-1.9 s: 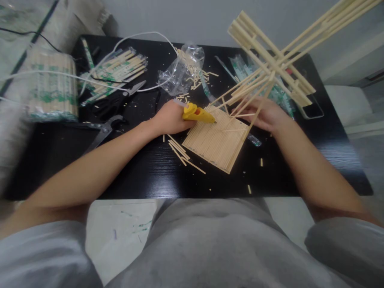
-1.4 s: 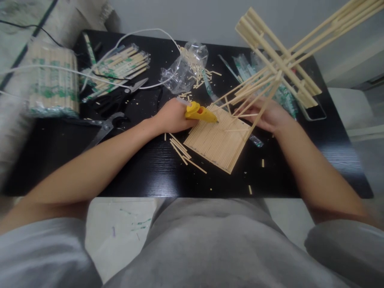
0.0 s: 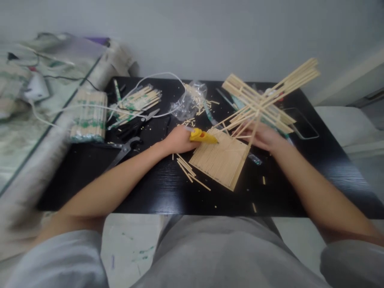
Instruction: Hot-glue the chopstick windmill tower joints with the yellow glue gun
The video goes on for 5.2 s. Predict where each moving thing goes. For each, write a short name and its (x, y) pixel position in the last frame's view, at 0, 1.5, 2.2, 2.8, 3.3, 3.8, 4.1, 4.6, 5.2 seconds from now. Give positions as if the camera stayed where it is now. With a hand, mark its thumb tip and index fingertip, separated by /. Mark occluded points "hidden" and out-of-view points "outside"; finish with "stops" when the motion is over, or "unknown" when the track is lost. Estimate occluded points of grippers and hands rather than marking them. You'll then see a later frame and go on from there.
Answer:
yellow hot glue gun: (202, 137) (195, 136) (194, 135) (194, 135) (194, 135) (197, 136) stops
right hand: (234, 123)/(239, 127) (234, 120)/(234, 124) stops

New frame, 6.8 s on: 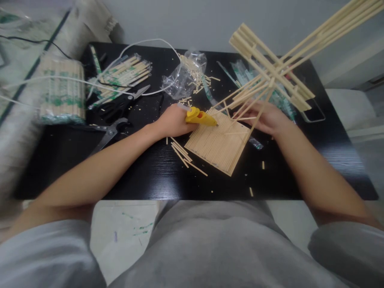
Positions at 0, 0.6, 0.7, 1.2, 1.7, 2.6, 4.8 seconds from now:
right hand: (238, 103)/(244, 106) (242, 104)/(242, 107) (241, 104)/(243, 106) (239, 101)/(245, 106) (239, 101)/(242, 106) (238, 102)/(242, 107) (233, 100)/(235, 103)

